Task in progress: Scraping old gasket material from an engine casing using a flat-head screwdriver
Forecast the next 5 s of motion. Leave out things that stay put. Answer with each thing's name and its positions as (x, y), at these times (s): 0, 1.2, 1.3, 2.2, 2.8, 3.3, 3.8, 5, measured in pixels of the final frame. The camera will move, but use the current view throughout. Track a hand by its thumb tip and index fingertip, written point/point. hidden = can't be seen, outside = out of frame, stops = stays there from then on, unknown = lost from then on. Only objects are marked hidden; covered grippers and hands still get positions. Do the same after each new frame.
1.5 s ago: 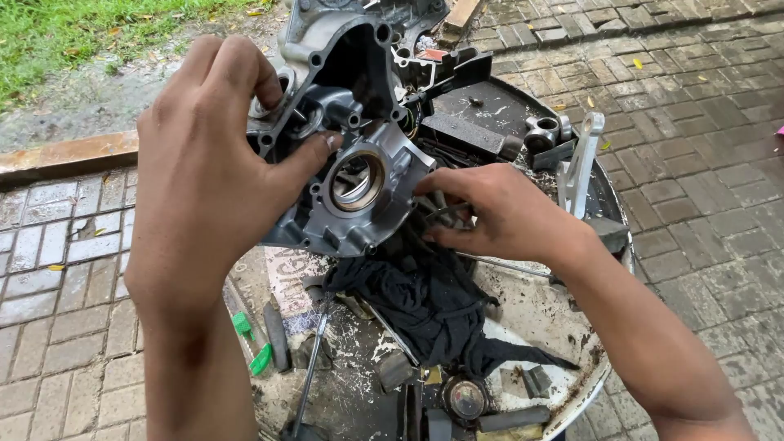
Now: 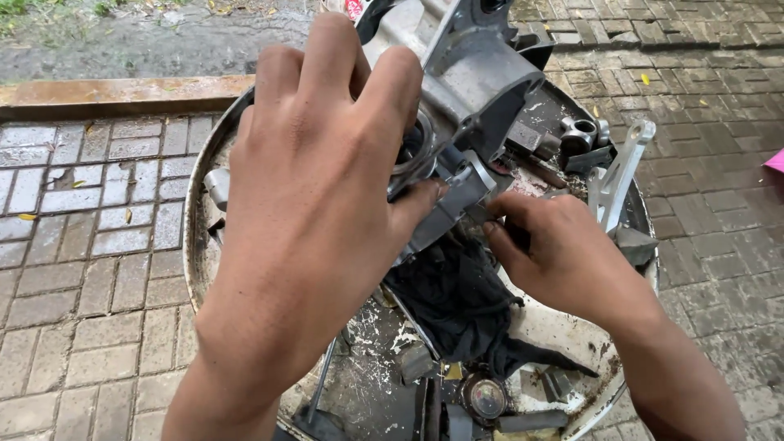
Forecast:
left hand: (437, 190)/(388, 111) (442, 181)/(387, 104) (437, 179)/(386, 104) (446, 172)/(390, 103) (445, 181)/(392, 98) (444, 179)/(388, 104) stops
right hand: (486, 233)/(481, 228) (482, 237)/(481, 255) (487, 237)/(474, 222) (487, 232)/(479, 219) (486, 231)/(496, 247) (488, 232)/(490, 235) (487, 236)/(501, 245) (484, 237)/(499, 253)

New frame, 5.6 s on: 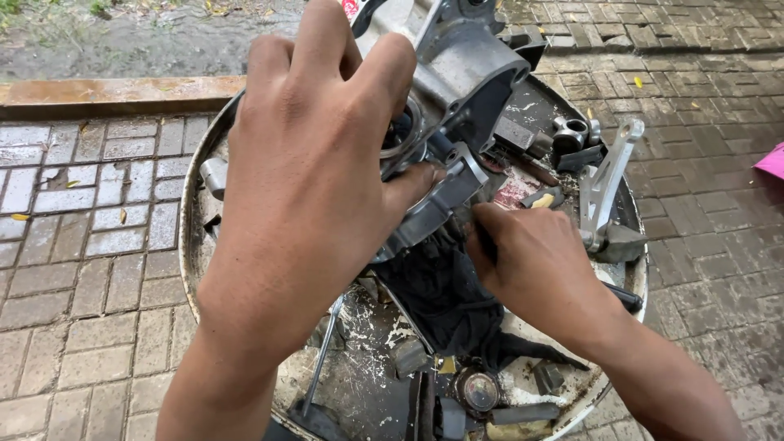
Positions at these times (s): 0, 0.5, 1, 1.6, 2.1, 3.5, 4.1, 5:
thin flat metal scraper blade: (463, 217) (461, 220) (465, 215) (463, 217) (434, 231) hidden hidden hidden
left hand: (436, 180)/(385, 93) (429, 172)/(380, 96) (433, 173)/(378, 95) (430, 170)/(376, 89) (415, 136)/(368, 100) (450, 180)/(418, 115) (424, 161)/(425, 117) (432, 167)/(426, 117)
right hand: (475, 234)/(493, 247) (476, 237)/(480, 235) (478, 231)/(474, 221) (478, 235)/(470, 234) (452, 251)/(434, 238) (404, 275)/(430, 276) (415, 271)/(446, 282) (418, 274)/(446, 283)

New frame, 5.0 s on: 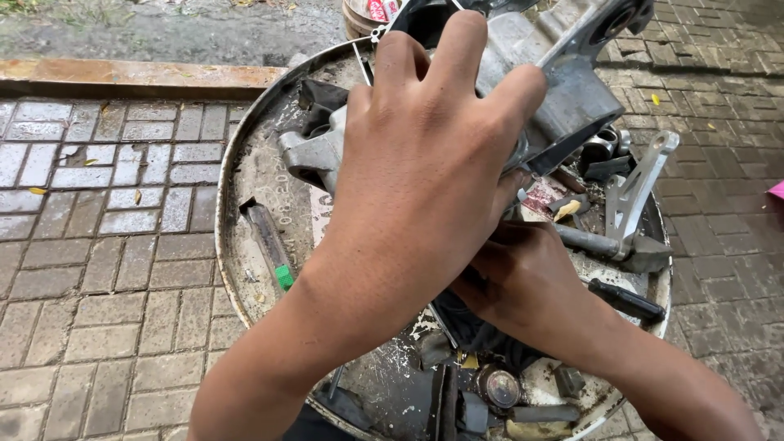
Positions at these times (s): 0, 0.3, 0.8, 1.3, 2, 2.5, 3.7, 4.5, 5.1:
grey aluminium engine casing: (485, 118) (486, 118) (486, 120) (486, 120) (486, 114) (487, 115) (449, 103) stops
thin flat metal scraper blade: hidden hidden hidden hidden hidden hidden (468, 218) (471, 217) (472, 201)
left hand: (491, 157)/(499, 106) (487, 146)/(500, 110) (489, 147)/(507, 106) (483, 149)/(503, 109) (522, 173)/(502, 106) (522, 170)/(500, 101) (477, 82)/(425, 58) (474, 82)/(425, 53) (476, 89)/(428, 58)
right hand: (454, 265)/(482, 275) (461, 261)/(489, 275) (470, 257)/(497, 271) (468, 261)/(497, 277) (492, 257)/(492, 259) (461, 263)/(468, 269) (504, 219)/(469, 202) (485, 222)/(470, 218) (505, 208)/(484, 199)

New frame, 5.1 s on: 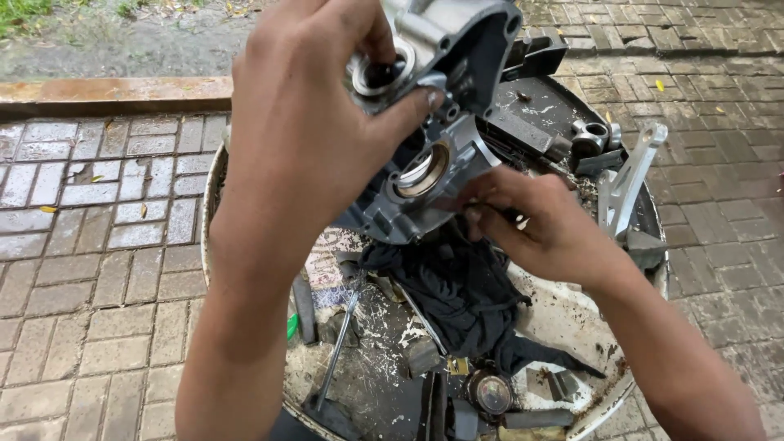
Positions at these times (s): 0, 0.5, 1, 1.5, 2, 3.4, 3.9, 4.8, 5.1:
grey aluminium engine casing: (404, 113) (433, 118) (441, 129) (440, 128) (440, 134) (430, 142) (439, 146) (458, 154) (460, 155)
thin flat metal scraper blade: (450, 206) (443, 253) (444, 256) (443, 257) (446, 263) hidden hidden hidden hidden
left hand: (436, 96)/(378, 69) (466, 165)/(416, 96) (454, 175)/(410, 120) (460, 179)/(412, 122) (455, 171)/(419, 129) (420, 155)/(441, 156) (423, 154)/(449, 161) (448, 185)/(464, 164) (456, 192)/(465, 164)
right hand: (484, 212)/(460, 204) (459, 260)/(441, 256) (454, 266)/(437, 255) (452, 266)/(436, 258) (449, 265)/(425, 256) (471, 279)/(442, 275) (471, 290)/(452, 291) (470, 295)/(464, 298) (470, 297)/(473, 304)

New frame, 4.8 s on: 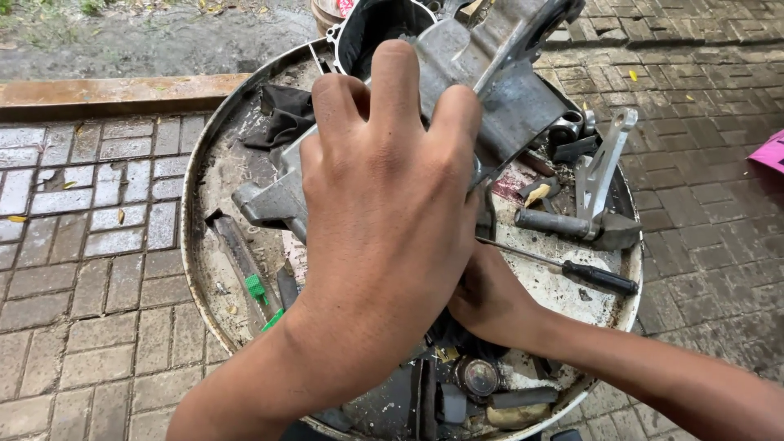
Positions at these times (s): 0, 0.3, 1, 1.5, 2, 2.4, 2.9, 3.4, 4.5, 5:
grey aluminium engine casing: (429, 141) (431, 142) (410, 131) (408, 127) (407, 128) (405, 126) stops
left hand: (421, 173)/(434, 150) (430, 179)/(436, 150) (440, 166)/(401, 111) (432, 166)/(399, 114) (445, 157)/(397, 111) (444, 162)/(396, 118) (442, 172)/(397, 122) (442, 168)/(395, 121) (437, 162)/(394, 116) (427, 162)/(395, 127)
right hand: (452, 284)/(446, 287) (452, 286)/(455, 293) (441, 246)/(427, 251) (436, 249)/(417, 247) (435, 253)/(411, 252) (433, 261)/(408, 248) (437, 259)/(424, 265) (437, 259)/(419, 254) (439, 272)/(443, 271) (448, 286)/(464, 297)

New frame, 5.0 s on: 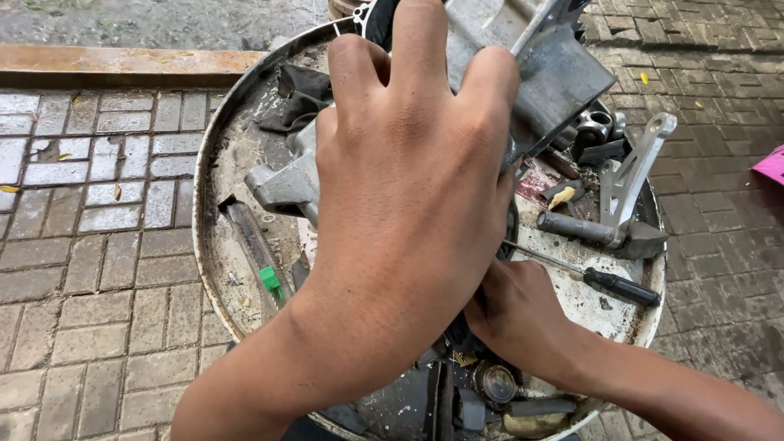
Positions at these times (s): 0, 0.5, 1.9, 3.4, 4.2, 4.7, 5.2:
left hand: (485, 160)/(467, 120) (490, 166)/(465, 113) (496, 165)/(464, 111) (499, 162)/(467, 108) (506, 165)/(474, 114) (502, 165)/(467, 117) (504, 166)/(466, 103)
right hand: (472, 287)/(489, 300) (470, 283)/(480, 290) (462, 260)/(436, 258) (462, 282)/(475, 299) (464, 283)/(472, 307) (452, 278)/(458, 296) (473, 261)/(463, 264)

